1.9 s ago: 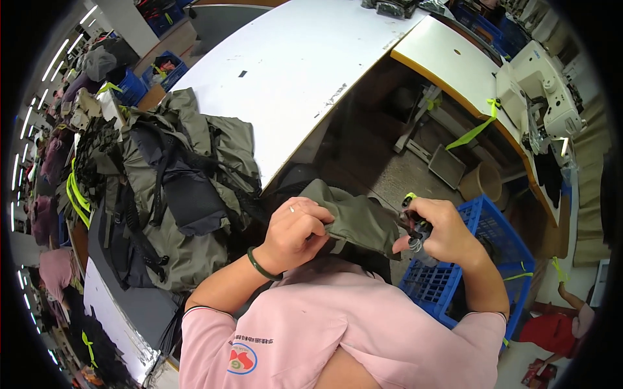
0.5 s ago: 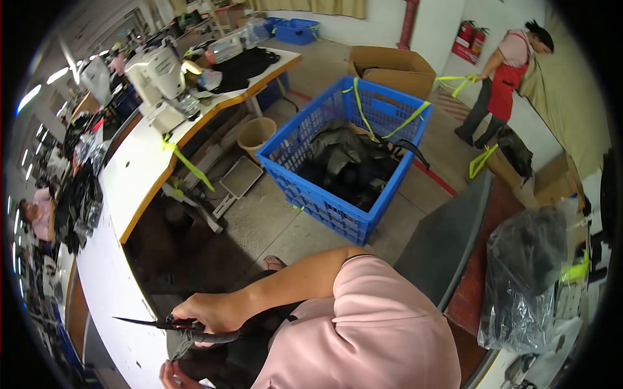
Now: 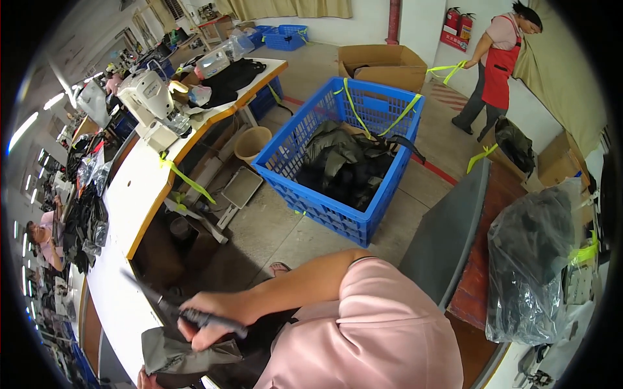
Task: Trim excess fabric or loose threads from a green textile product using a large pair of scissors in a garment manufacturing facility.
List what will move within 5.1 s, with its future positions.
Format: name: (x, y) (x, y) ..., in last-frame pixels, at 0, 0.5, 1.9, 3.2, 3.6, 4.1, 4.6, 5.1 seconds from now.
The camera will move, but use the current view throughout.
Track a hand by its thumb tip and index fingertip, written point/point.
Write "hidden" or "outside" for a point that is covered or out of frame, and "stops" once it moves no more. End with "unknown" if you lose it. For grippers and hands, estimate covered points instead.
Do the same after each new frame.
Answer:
large scissors with gray wrapped handles: (183, 313) (344, 220) (181, 349) (203, 333) (237, 271) (572, 270) hidden hidden
olive green backpack with black panel: (195, 358) (188, 371) (222, 366) (231, 370) (254, 316) hidden hidden hidden
left hand: (148, 377)/(143, 377) outside (186, 371)/(186, 373) (223, 371)/(217, 366) (237, 345)/(228, 326) (254, 289)/(264, 269) (262, 291)/(271, 271) (259, 293)/(268, 272)
right hand: (204, 347)/(200, 335) (335, 219)/(341, 220) (194, 349)/(181, 342) (216, 351)/(207, 344) (242, 293)/(245, 278) (580, 252)/(568, 246) unknown

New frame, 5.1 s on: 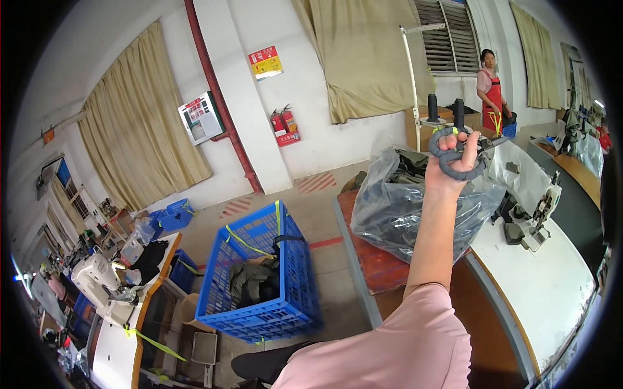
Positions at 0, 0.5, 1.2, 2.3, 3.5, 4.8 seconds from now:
large scissors with gray wrapped handles: (467, 151) (473, 138) (475, 115) (321, 188) outside outside
left hand: (232, 377)/(234, 366) (227, 376)/(229, 363) (224, 371)/(227, 358) (215, 359)/(220, 347) outside outside
right hand: (479, 138)/(462, 139) (489, 124)/(475, 127) (487, 104)/(471, 106) (313, 181)/(308, 193) outside outside

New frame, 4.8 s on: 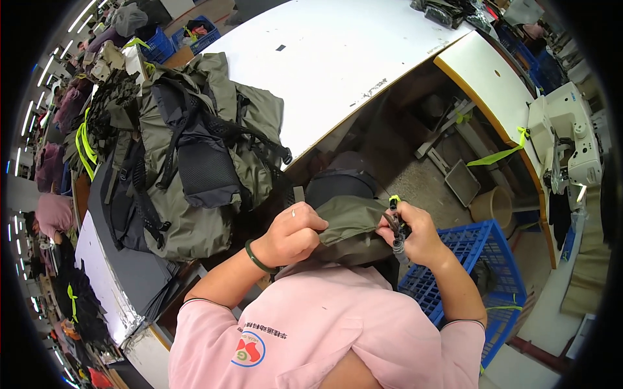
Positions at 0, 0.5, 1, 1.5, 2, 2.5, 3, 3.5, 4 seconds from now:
large scissors with gray wrapped handles: (397, 228) (397, 224) (395, 227) (394, 228) (397, 230) (388, 233) (412, 229) (416, 203) (411, 199)
olive green backpack with black panel: (346, 231) (353, 229) (352, 228) (352, 228) (349, 230) (346, 229) (356, 229) (352, 243) (351, 245)
left hand: (320, 236)/(310, 241) (322, 237)/(330, 241) (324, 243)/(329, 243) (325, 243)/(329, 243) (316, 234)/(323, 243) (298, 234)/(302, 242) (319, 224)/(326, 208) (337, 218)/(342, 216) (338, 222)/(351, 218)
right hand: (381, 235)/(390, 222) (415, 213)/(425, 211) (407, 221)/(419, 216) (407, 220)/(418, 216) (382, 235)/(394, 221) (385, 235)/(389, 222) (395, 241)/(405, 232) (396, 235)/(402, 224) (394, 232)/(397, 223)

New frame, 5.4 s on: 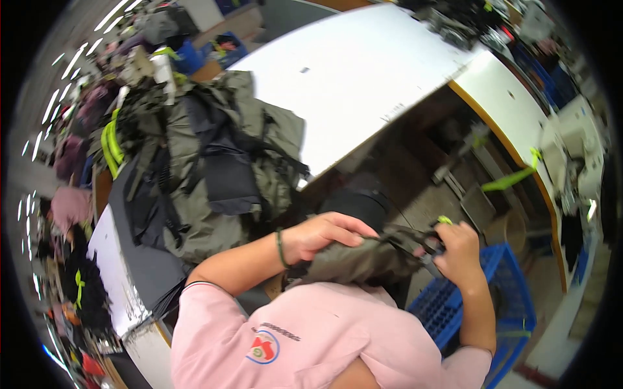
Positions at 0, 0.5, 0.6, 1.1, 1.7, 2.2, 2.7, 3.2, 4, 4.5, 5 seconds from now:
large scissors with gray wrapped handles: (430, 245) (549, 317) (548, 312) (540, 287) (414, 148) (451, 170) (486, 203) (443, 205) (417, 250) (414, 256) (413, 261)
olive green backpack with black panel: (360, 261) (462, 263) hidden hidden hidden hidden hidden hidden hidden hidden hidden
olive green backpack with black panel: (226, 165) (226, 165) (221, 165) (248, 148) (316, 178) (332, 202) (340, 231) (341, 246) (338, 258) stops
left hand: (362, 243)/(376, 239) (228, 111)/(222, 105) (194, 112)/(183, 113) (277, 114)/(276, 93) (287, 175)/(287, 143) (361, 156)/(366, 145) (372, 179)/(366, 186) (360, 233)/(357, 224) (369, 254)/(367, 244) (368, 260)/(366, 250) (366, 264)/(366, 255)
right hand: (424, 253)/(436, 238) (533, 307)/(539, 299) unknown

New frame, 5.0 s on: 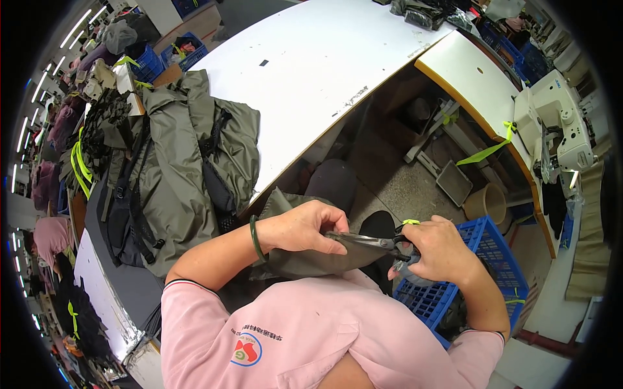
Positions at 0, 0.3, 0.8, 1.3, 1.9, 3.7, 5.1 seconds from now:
large scissors with gray wrapped handles: (391, 245) (387, 248) (389, 248) (404, 253) (403, 253) (411, 215) (455, 222)
olive green backpack with black panel: (311, 255) (312, 256) (314, 209) (320, 212) (322, 212) (326, 253) (343, 246)
left hand: (343, 254)/(341, 244) (342, 257)/(341, 248) (330, 239)/(323, 242) (325, 238)/(320, 244) (328, 238)/(322, 244) (325, 243)/(349, 234) (311, 223)/(308, 222)
right hand: (395, 270)/(416, 248) (394, 271)/(415, 251) (378, 268)/(391, 257) (421, 259)/(432, 248) (411, 263)/(429, 251) (386, 243)/(391, 233) (431, 231)/(444, 221)

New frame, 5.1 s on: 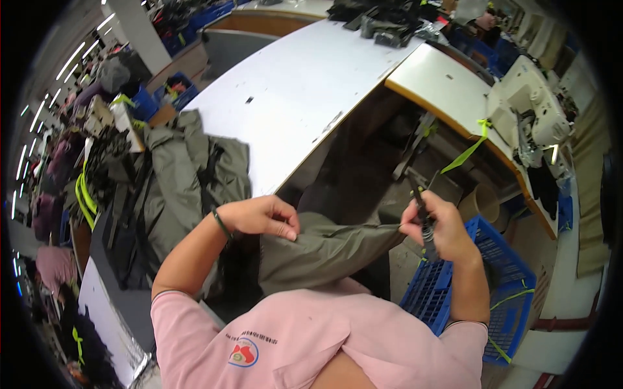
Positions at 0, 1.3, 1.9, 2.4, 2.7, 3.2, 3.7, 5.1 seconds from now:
large scissors with gray wrapped handles: (424, 216) (422, 226) (422, 232) (396, 240) (377, 237) (375, 236) (374, 237) (375, 246)
olive green backpack with black panel: (326, 253) (330, 264) (339, 253) (332, 264) stops
left hand: (296, 237)/(295, 237) (318, 263)/(323, 249) (316, 268)/(323, 267) (323, 255)/(328, 247) (327, 254)/(324, 245) (333, 256)/(326, 245) (337, 259)/(328, 249) (341, 263)/(328, 254)
right hand: (404, 228)/(414, 217) (408, 240)/(415, 234) (407, 250)/(415, 240) (388, 258)/(402, 236) (387, 249)/(395, 231) (393, 236)/(399, 228) (391, 236)/(400, 228) (364, 263)/(372, 242)

